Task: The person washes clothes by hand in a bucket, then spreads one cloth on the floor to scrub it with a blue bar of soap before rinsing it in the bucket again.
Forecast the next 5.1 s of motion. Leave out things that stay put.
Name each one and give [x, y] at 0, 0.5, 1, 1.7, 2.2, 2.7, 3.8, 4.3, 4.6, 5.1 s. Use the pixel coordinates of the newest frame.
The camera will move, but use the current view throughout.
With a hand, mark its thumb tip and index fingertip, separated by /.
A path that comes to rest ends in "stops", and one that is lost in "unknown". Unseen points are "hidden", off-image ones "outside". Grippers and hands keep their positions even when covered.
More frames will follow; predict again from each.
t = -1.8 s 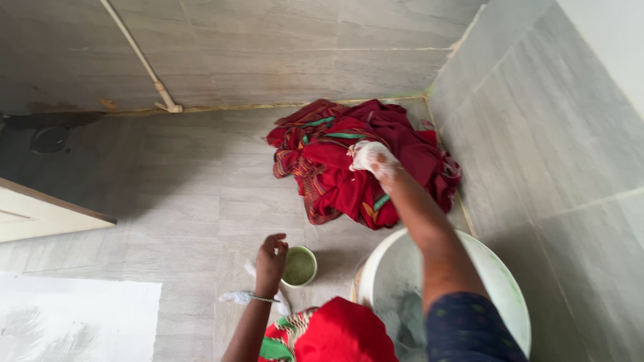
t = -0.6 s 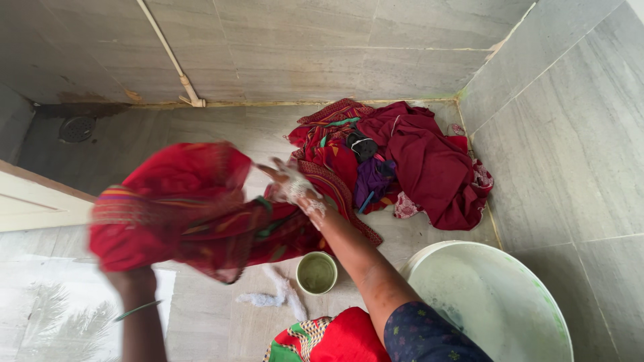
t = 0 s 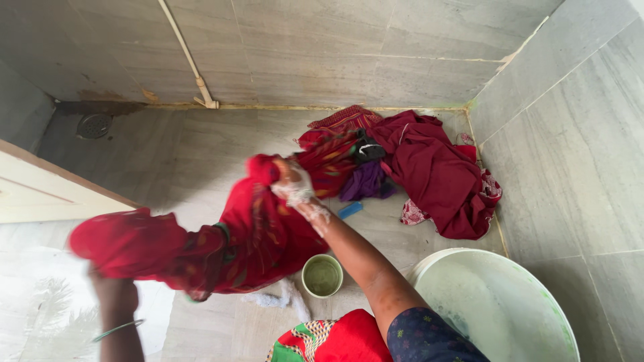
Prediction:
red patterned sari: [216, 241] [205, 236] [159, 262] [106, 292] [171, 274] [218, 213] [534, 250] [458, 324] [454, 321] [446, 298]
maroon garment: [435, 171] [435, 171] [430, 168] [276, 168] [266, 270] hidden hidden [485, 267] [396, 292] [432, 241]
left hand: [126, 251]/[115, 236] [166, 247]/[145, 235] [155, 258]/[136, 245] [178, 282]/[156, 259] [192, 297]/[161, 269] [283, 296]/[208, 263] [457, 309]/[450, 266] [440, 338]/[444, 316] [383, 317]/[395, 259] [409, 246]/[423, 231]
right hand: [276, 186]/[276, 165] [249, 191]/[237, 169] [386, 188]/[401, 178] [215, 251]/[191, 224] [162, 295]/[144, 239] [258, 220]/[268, 154] [608, 303]/outside [484, 306]/[481, 289] [441, 298]/[438, 285] [465, 275]/[464, 265]

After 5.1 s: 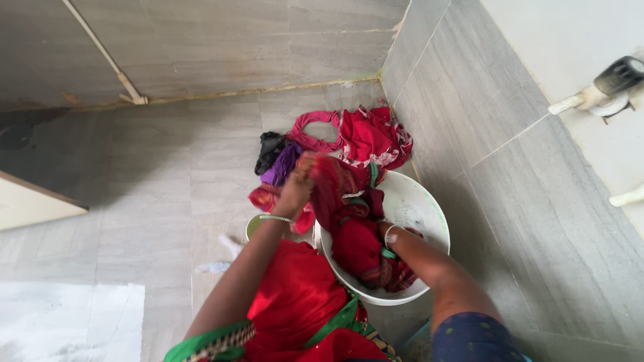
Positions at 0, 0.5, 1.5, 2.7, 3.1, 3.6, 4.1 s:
red patterned sari: [354, 233] [367, 229] [364, 239] [387, 225] [384, 218] [389, 216] [385, 233]
maroon garment: [337, 186] [343, 241] hidden hidden hidden hidden hidden
left hand: [312, 186]/[322, 172] [383, 289]/[389, 288] [377, 285]/[385, 281] [376, 279]/[374, 280] stops
right hand: [369, 213]/[370, 208] [348, 173]/[359, 156] [376, 248]/[357, 211] [351, 245]/[349, 237] [347, 253]/[347, 247] [339, 242]/[343, 238] [360, 262]/[344, 254]

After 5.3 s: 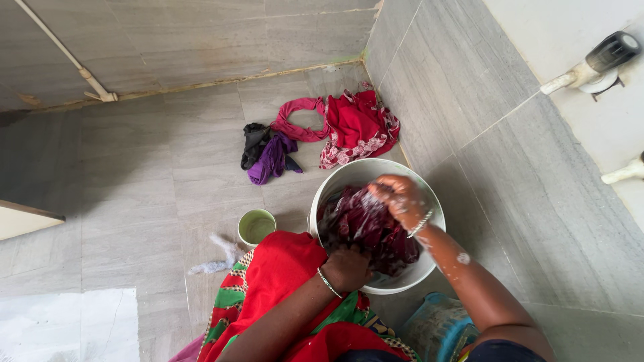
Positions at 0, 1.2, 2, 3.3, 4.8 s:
red patterned sari: [377, 239] [360, 209] [384, 226] [369, 221] [369, 221]
maroon garment: [364, 213] hidden hidden [403, 182] [333, 141]
left hand: [370, 274]/[363, 258] [365, 275]/[361, 270] [369, 281]/[368, 269] [404, 220]/[368, 170] [285, 102]/[278, 92]
right hand: [368, 189]/[371, 192] [336, 235]/[332, 209] [345, 249]/[341, 233] [427, 147]/[429, 144] [379, 173]/[380, 159]

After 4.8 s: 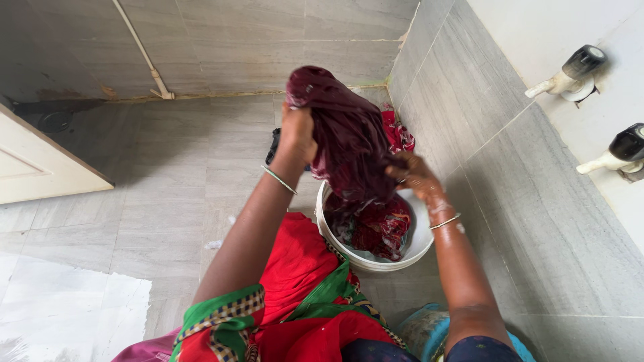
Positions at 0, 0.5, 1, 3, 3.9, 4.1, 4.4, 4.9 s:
maroon garment: [347, 136] [273, 85] [86, 108] [78, 106] [180, 249] [179, 248] [177, 234] [177, 234]
small green and orange plastic tub: [273, 215] [273, 215] [273, 215] [273, 215] [268, 219] [269, 218] [199, 214] [127, 310]
left hand: [309, 96]/[305, 89] [154, 58]/[169, 41] [22, 171]/[48, 149] outside [168, 302]/[168, 304] [173, 299]/[173, 299] [166, 270]/[145, 245] [137, 308]/[135, 308]
right hand: [387, 170]/[390, 160] [352, 48]/[364, 49] unknown

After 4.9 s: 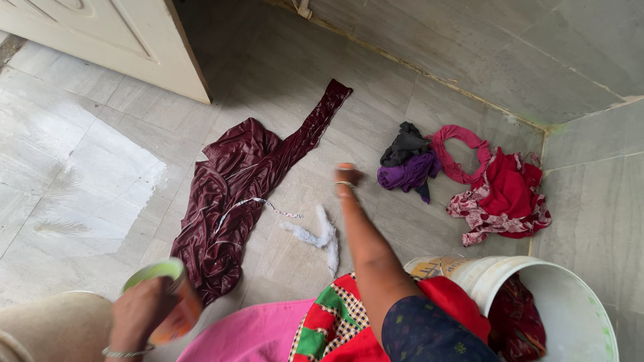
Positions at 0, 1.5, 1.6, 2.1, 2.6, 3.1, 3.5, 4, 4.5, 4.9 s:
maroon garment: [240, 191] [227, 204] [223, 198] [226, 198] [230, 214] [236, 226] stops
small green and orange plastic tub: [164, 297] outside stops
blue soap bar: hidden [385, 188] [382, 185] [368, 197] [112, 269] [223, 180] [131, 234] [95, 235] [205, 169] [101, 250]
left hand: [175, 294]/[171, 290] [187, 302]/[176, 295] [197, 298]/[185, 278] [219, 320]/[211, 286] [211, 337]/[207, 334] [210, 342]/[206, 342] [205, 343]/[200, 348] [210, 347]/[203, 348] [208, 341]/[204, 341] [205, 345]/[199, 345]
right hand: [335, 164]/[337, 169] [395, 187]/[399, 182] [391, 189]/[397, 184] [380, 185]/[395, 185] [198, 284]/[193, 280] [262, 191]/[263, 181] [208, 259]/[203, 254] [196, 270]/[190, 265] [248, 181]/[246, 175] [195, 277]/[178, 273]

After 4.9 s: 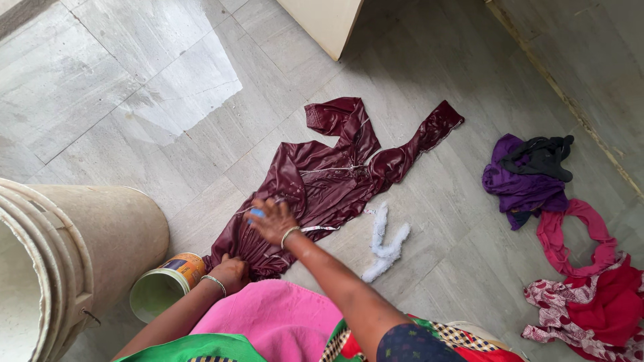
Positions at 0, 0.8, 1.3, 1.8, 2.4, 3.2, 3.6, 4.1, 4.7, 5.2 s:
maroon garment: [317, 186] [305, 200] [319, 207] [304, 209] [304, 213] [311, 214] [309, 218] [314, 215] [292, 220] [285, 226]
blue soap bar: [258, 213] [323, 212] [333, 199] [343, 186] [424, 169] stops
left hand: [249, 284]/[243, 281] [267, 228]/[251, 191] [253, 241]/[268, 232] [235, 247]/[242, 242] [235, 251]/[242, 248] [235, 258]/[243, 253] [234, 258]/[242, 254] [237, 257]/[244, 253] [233, 256]/[241, 250] [232, 257]/[239, 251]
right hand: [263, 220]/[251, 210] [325, 200]/[323, 194] [410, 163]/[410, 157] [323, 189]/[324, 181] [310, 198]/[327, 174] [375, 160]/[394, 143] [301, 210]/[317, 190] [414, 154]/[426, 142] [334, 194]/[336, 174] [273, 229]/[267, 216]

